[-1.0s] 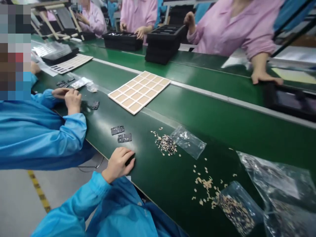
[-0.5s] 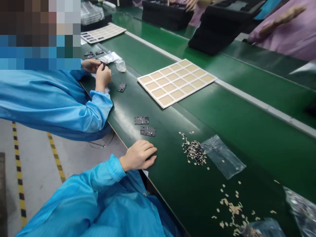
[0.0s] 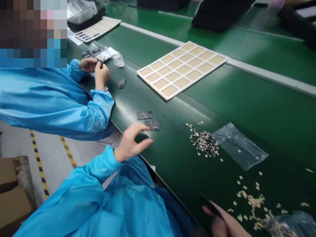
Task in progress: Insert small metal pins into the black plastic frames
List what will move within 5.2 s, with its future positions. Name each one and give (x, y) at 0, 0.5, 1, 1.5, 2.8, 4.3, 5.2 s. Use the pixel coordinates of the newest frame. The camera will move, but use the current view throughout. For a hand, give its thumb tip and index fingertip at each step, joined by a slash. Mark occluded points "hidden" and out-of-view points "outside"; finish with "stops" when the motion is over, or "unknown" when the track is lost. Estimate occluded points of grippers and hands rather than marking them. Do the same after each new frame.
black plastic frame: hidden (175, 180) (188, 188) (195, 178) (197, 181) hidden hidden
small metal pin: hidden hidden hidden hidden hidden (245, 214) (262, 236)
left hand: (151, 137)/(149, 127) (179, 180)/(178, 169) (184, 183)/(182, 178) (196, 153)/(190, 151) (200, 149)/(195, 150) (244, 216)/(251, 218) outside/(254, 232)

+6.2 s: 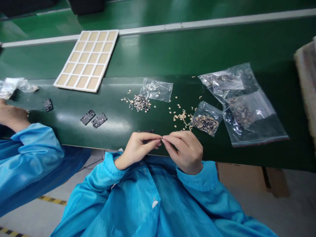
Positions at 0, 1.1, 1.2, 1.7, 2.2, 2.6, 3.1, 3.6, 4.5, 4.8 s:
black plastic frame: hidden (149, 133) (149, 133) (145, 134) (155, 132) (155, 137) (156, 138) (156, 138) (151, 140) (148, 145)
small metal pin: (162, 138) (154, 131) (148, 129) (136, 131) (143, 134) (151, 139) (153, 139) (153, 140) (152, 143) (152, 145)
left hand: (161, 141)/(163, 141) (153, 134)/(155, 133) (147, 131)/(148, 129) (136, 132)/(137, 128) (143, 136)/(143, 136) (151, 140)/(150, 142) (153, 140)/(150, 144) (155, 142)/(152, 143) (157, 144)/(147, 149) (144, 144)/(149, 137)
right hand: (165, 136)/(163, 137) (187, 115)/(181, 116) (193, 109)/(186, 108) (148, 138)/(148, 130) (159, 131)/(157, 122) (157, 133)/(153, 126) (156, 134)/(153, 129) (156, 135)/(152, 129) (153, 142)/(150, 129) (153, 143)/(151, 136)

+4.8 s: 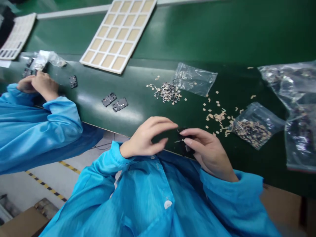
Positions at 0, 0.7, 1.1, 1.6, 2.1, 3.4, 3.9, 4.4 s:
black plastic frame: (185, 141) (163, 136) (164, 135) (169, 139) (172, 143) (158, 172) (165, 160) (175, 158)
small metal pin: (178, 141) (163, 129) (164, 133) (164, 131) (166, 133) hidden hidden hidden
left hand: (171, 139)/(178, 132) (165, 134)/(165, 134) (162, 138)/(166, 133) (168, 140)/(166, 134) (170, 137)/(167, 138) (150, 169)/(151, 169) (163, 154)/(162, 152) (162, 154)/(163, 154)
right hand: (181, 139)/(179, 132) (168, 136)/(166, 139) (169, 135)/(165, 138) (173, 140)/(167, 125) (174, 151)/(170, 134) (170, 187)/(159, 183) (168, 175)/(165, 148) (172, 173)/(168, 146)

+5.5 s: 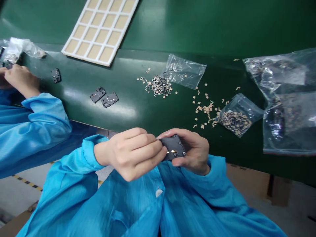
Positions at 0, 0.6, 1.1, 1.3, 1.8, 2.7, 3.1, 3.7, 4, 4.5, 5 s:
black plastic frame: (172, 147) (168, 145) (166, 141) (176, 143) (173, 135) (160, 133) (109, 103) (109, 99) (109, 99) (109, 99) hidden
black plastic frame: hidden hidden hidden hidden hidden hidden hidden hidden hidden outside (255, 120)
left hand: (159, 158)/(163, 156) (160, 159)/(160, 158) (161, 159)/(160, 150) (164, 156)/(165, 148) (165, 146)/(167, 133) (152, 126)/(151, 131) (113, 106)/(107, 97) (146, 118)/(144, 115) (148, 120)/(147, 115) (148, 119)/(150, 116) (153, 107)/(149, 105)
right hand: (172, 167)/(163, 138) (168, 164)/(161, 136) (162, 157)/(162, 133) (170, 160)/(171, 131) (163, 138)/(159, 139) (159, 136)/(156, 138) (199, 141)/(191, 136) (270, 104)/(259, 104) unknown

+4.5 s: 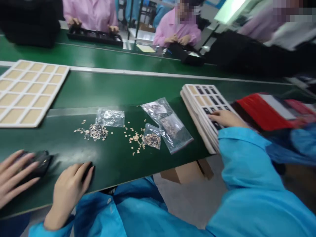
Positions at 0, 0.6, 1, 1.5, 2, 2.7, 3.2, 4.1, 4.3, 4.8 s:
black plastic frame: (216, 122) (153, 142) (110, 159) (111, 161) hidden hidden (109, 160) stops
small metal pin: hidden hidden hidden (105, 132) (119, 159) (115, 166) (116, 164) (135, 159) (133, 156) (122, 165)
left hand: (92, 167)/(95, 163) (94, 155)/(92, 153) (101, 120)/(103, 122) (104, 132)/(105, 136) (119, 163)/(122, 163) (113, 167)/(114, 168) (114, 172)/(117, 167) (125, 139)/(132, 133) (132, 163)/(132, 158) (118, 171)/(123, 168)
right hand: (205, 112)/(212, 118) (157, 146)/(154, 138) (113, 161)/(109, 154) (116, 159)/(112, 154) (120, 160)/(118, 163) (115, 168)/(114, 169) (118, 164)/(115, 168) (137, 159)/(134, 162) (133, 159)/(130, 162) (127, 162)/(125, 166)

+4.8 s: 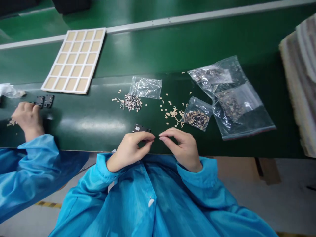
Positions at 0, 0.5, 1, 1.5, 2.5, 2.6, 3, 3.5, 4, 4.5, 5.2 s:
black plastic frame: (142, 130) (142, 130) (142, 130) (142, 130) (142, 130) (142, 130) (141, 135) (148, 134) (147, 135) (147, 133) (146, 132)
small metal pin: (155, 138) (150, 140) (149, 141) (151, 139) (131, 134) (128, 136) (128, 137) (142, 140) (145, 138) (144, 137) (142, 137)
left hand: (151, 142)/(155, 140) (147, 143)/(151, 141) (146, 147)/(151, 144) (149, 144)/(154, 143) (129, 138)/(131, 134) (129, 138)/(130, 134) (127, 136)/(126, 134) (141, 140)/(141, 143) (144, 138)/(142, 143) stops
right hand: (161, 136)/(158, 139) (152, 138)/(151, 140) (151, 141)/(148, 143) (154, 139)/(151, 142) (182, 115)/(173, 111) (161, 125)/(159, 117) (147, 134)/(142, 134) (148, 132)/(145, 124) (148, 134)/(145, 125) (147, 135)/(144, 124) (144, 137)/(142, 121)

